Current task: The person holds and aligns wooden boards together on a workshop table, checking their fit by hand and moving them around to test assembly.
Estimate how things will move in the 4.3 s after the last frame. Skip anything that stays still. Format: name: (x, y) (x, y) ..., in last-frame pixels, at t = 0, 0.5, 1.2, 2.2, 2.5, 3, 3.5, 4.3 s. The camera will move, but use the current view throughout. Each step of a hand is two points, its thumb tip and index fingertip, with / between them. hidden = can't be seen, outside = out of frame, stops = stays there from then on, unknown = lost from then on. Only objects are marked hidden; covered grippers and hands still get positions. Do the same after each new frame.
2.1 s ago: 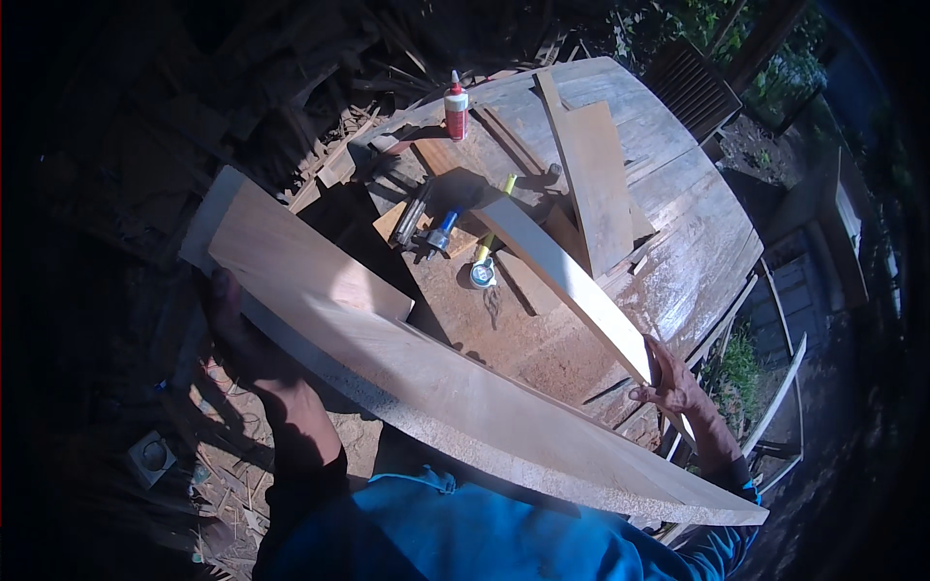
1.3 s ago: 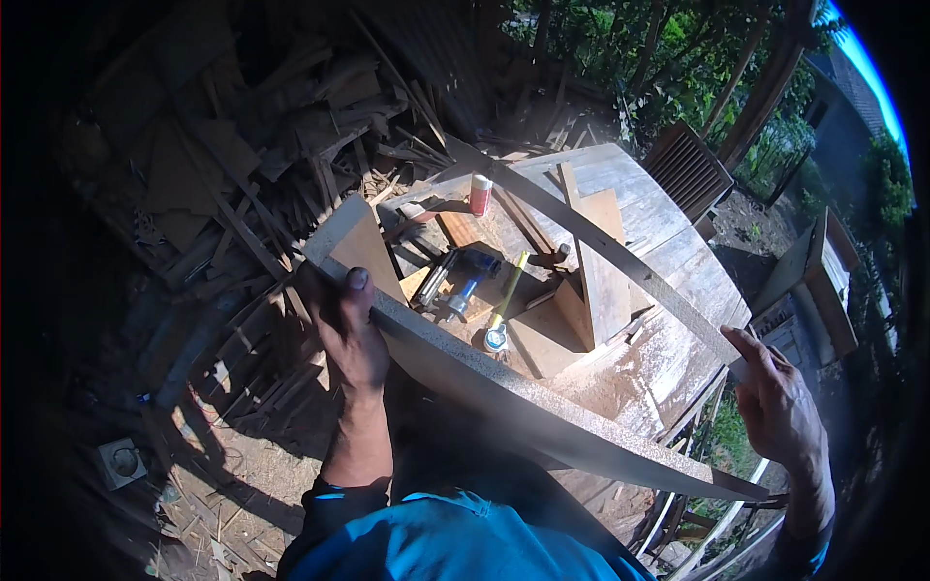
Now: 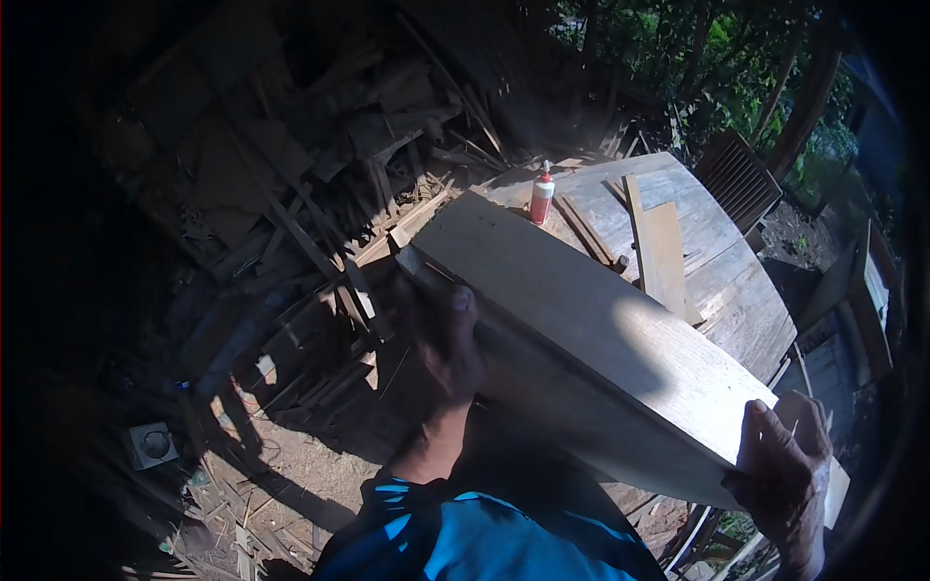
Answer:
wide pale wooden panel: (574, 407) (571, 408) (562, 400) (505, 382) (515, 374) (512, 366) (511, 369) (496, 377)
long narrow wooden board: (639, 341) (623, 315) (621, 309) (565, 270) (576, 269) (577, 265) (581, 270) (578, 283)
left hand: (452, 287)/(413, 253) (484, 296)/(418, 259) (482, 305)/(415, 257) (486, 316)/(470, 224) (493, 313)/(492, 231) (498, 311)/(491, 239) (498, 311)/(502, 242) (492, 323)/(502, 239)
right hand: (721, 493)/(760, 402) (735, 480)/(767, 394) (758, 456)/(722, 407) (670, 383)/(608, 319) (673, 370)/(607, 318) (672, 369)/(604, 321) (666, 370)/(608, 322) (648, 377)/(588, 325)

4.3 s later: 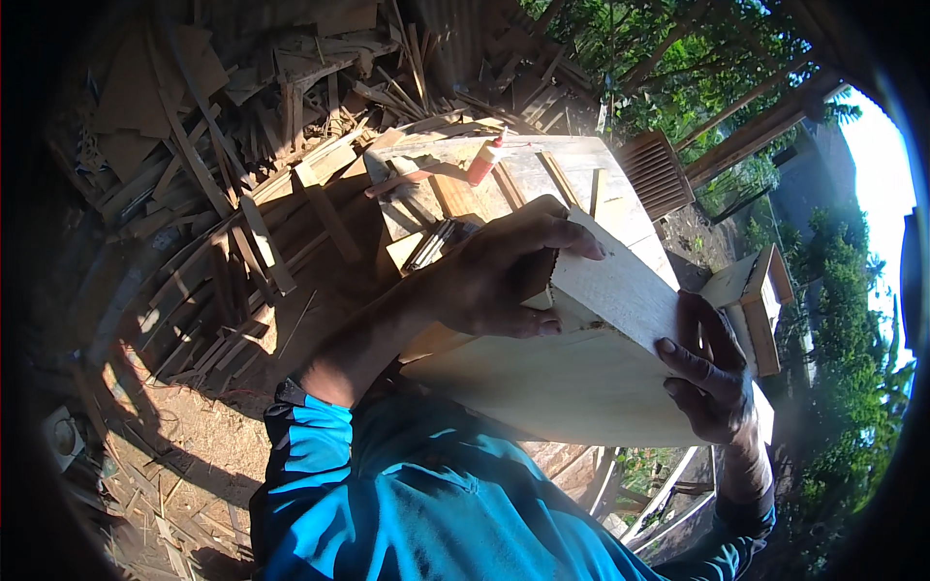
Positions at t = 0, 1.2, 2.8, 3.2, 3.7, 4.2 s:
wide pale wooden panel: (552, 385) (579, 448) (557, 408) (561, 413) (558, 400) (550, 398)
long narrow wooden board: (647, 305) (714, 384) (713, 383) (720, 389) (709, 368) (701, 356)
short narrow wooden board: (433, 341) hidden (457, 356) (459, 366) stops
left hand: (547, 329)/(586, 248) (486, 296)/(503, 215) (534, 334)/(566, 265) (545, 335)/(569, 287) stops
right hand: (669, 379)/(654, 344) (584, 351)/(609, 290) (610, 361)/(611, 304) (605, 352)/(607, 294) (590, 348)/(604, 299) (575, 346)/(612, 306)

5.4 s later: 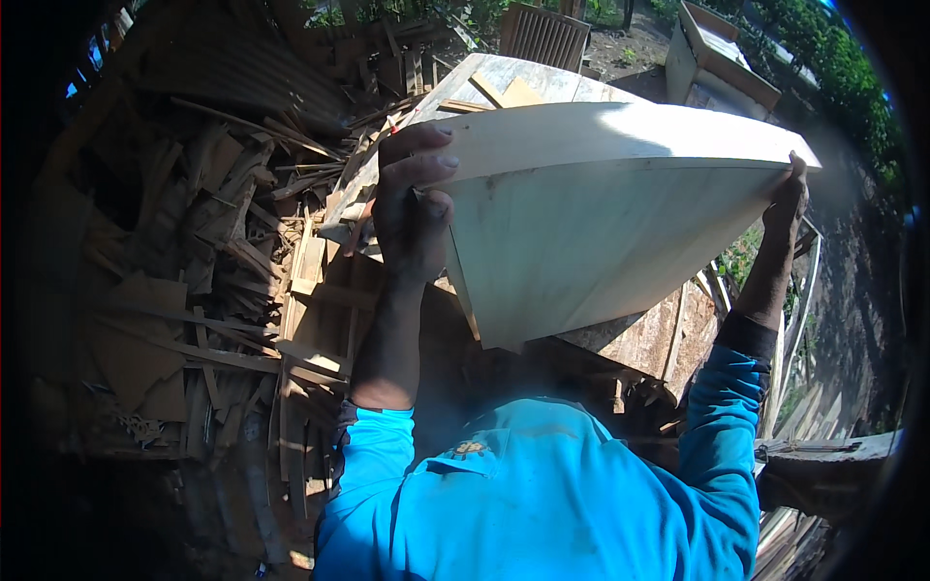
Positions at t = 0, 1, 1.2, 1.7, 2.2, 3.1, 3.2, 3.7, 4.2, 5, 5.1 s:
wide pale wooden panel: (581, 240) (587, 249) (615, 243) (574, 253) (549, 248) (552, 247) (554, 247) (559, 251) (560, 255) (552, 270) (550, 275)
long narrow wooden board: (618, 131) (629, 144) (642, 142) (608, 143) (595, 129) (586, 126) (591, 125) (598, 129) (598, 131) (567, 139) (562, 145)
short narrow wooden board: (458, 283) (464, 288) (458, 291) (444, 296) (432, 301) (434, 296) (440, 301) (455, 300) (454, 301) (426, 329) (427, 324)
left hand: (445, 204)/(445, 161) (460, 220)/(443, 182) (442, 224)/(427, 179) (449, 220)/(436, 178) (497, 193)/(463, 126) (450, 164)/(450, 95) (423, 157)/(450, 98) (418, 157)/(455, 112) (460, 167)/(447, 114) (517, 200)/(418, 101) (521, 201)/(410, 98)
right hand: (793, 149)/(781, 151) (801, 164)/(794, 151) (803, 162)/(793, 152) (611, 187)/(620, 136) (619, 162)/(620, 126) (618, 158)/(610, 129) (617, 160)/(608, 128) (612, 166)/(605, 131) (614, 167)/(607, 135) (619, 194)/(549, 139) (624, 193)/(553, 138)

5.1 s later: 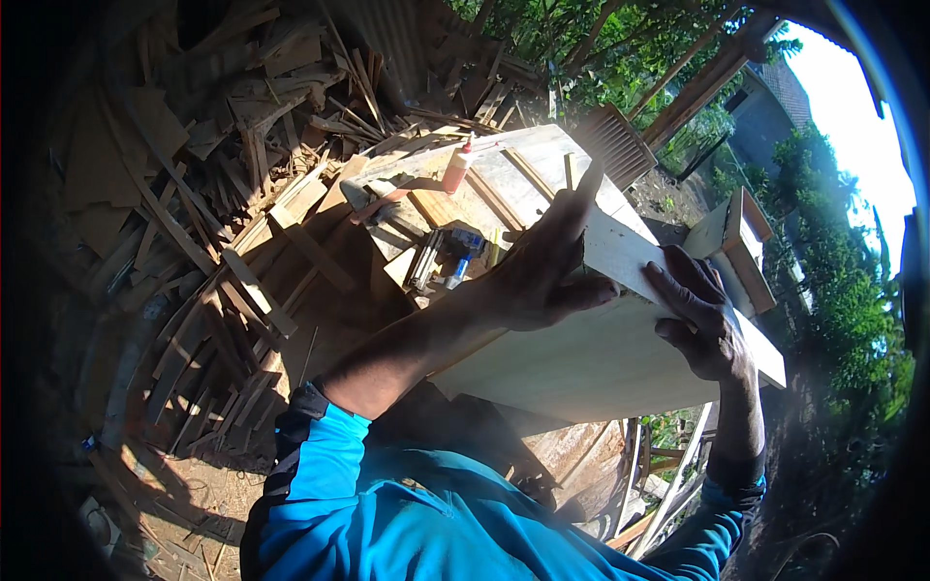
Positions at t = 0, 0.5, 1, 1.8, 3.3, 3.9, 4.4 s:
wide pale wooden panel: (589, 363) (588, 356) (603, 348) (616, 343) (606, 356) (627, 349) (636, 348)
long narrow wooden board: (657, 279) (656, 270) (660, 269) (658, 266) (637, 263) (641, 253) (656, 248)
short narrow wooden board: (472, 349) (469, 344) (474, 336) (486, 327) (512, 316) (462, 354) (480, 354)
left hand: (612, 301)/(586, 165) (610, 307)/(591, 166) (589, 283)/(603, 199) (586, 292)/(607, 225) (558, 353)/(566, 271) (588, 361)/(606, 278) (580, 368)/(606, 289)
right hand: (661, 332)/(648, 267) (659, 327)/(647, 263) (659, 314)/(644, 260) (658, 312)/(641, 263) (662, 318)/(642, 271) (683, 317)/(663, 275) (703, 325)/(688, 281)

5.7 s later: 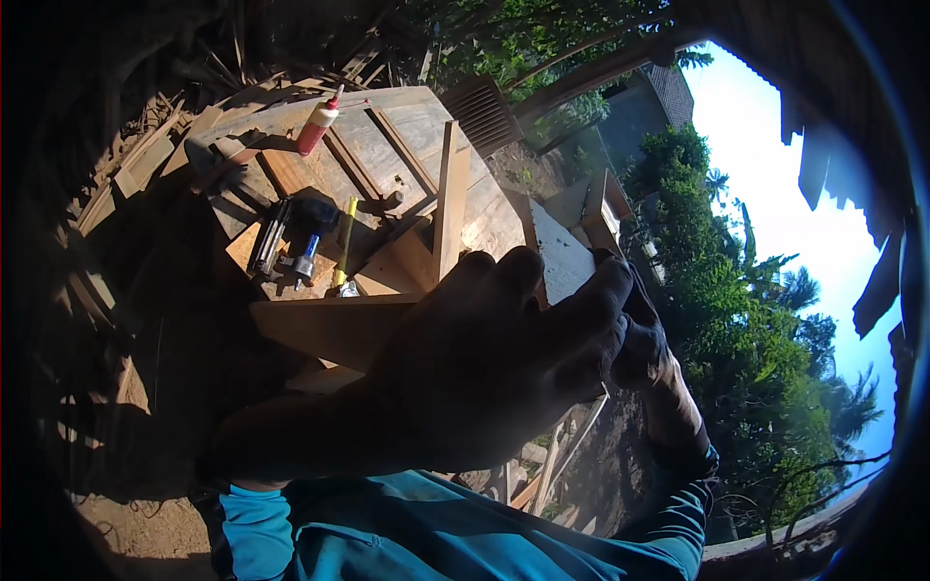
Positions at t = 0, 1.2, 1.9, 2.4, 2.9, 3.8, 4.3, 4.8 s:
wide pale wooden panel: hidden (453, 328) (445, 292) (547, 365) (590, 360) (603, 384) (612, 396) (597, 391)
long narrow wooden board: (567, 261) (575, 280) (582, 283) (622, 305) (635, 319) (645, 334) (647, 348) (636, 339)
short narrow wooden board: (356, 327) (289, 79) (284, 184) (257, 213) stops
right hand: (583, 334)/(578, 289) (561, 318)/(564, 280) (560, 324)/(574, 280) (551, 302)/(530, 263) (521, 280)/(506, 238) (658, 375)/(648, 368) (650, 368)/(655, 338) (636, 364)/(629, 333)

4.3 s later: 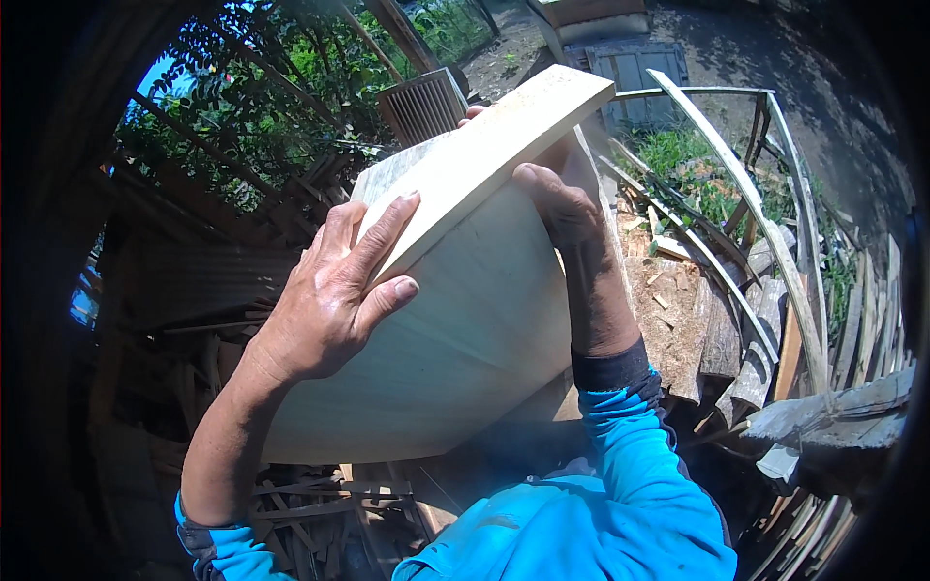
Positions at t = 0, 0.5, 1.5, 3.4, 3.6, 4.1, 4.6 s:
wide pale wooden panel: (443, 334) (447, 334) (440, 379) (393, 364) (396, 368) (423, 356) (398, 357)
long narrow wooden board: (429, 196) (422, 204) (321, 298) (238, 257) (239, 254) (184, 247) (202, 260)
left hand: (412, 286)/(409, 199) (416, 289)/(411, 199) (468, 245)/(428, 161) (264, 470)/(244, 444) (263, 471)/(250, 452) (235, 442)/(248, 418) (235, 429)/(229, 411)
right hand: (517, 166)/(489, 113) (523, 173)/(499, 142) (485, 206)/(458, 179) (608, 125)/(571, 88) (599, 127)/(567, 90) (584, 120)/(558, 83) (547, 129)/(532, 92)

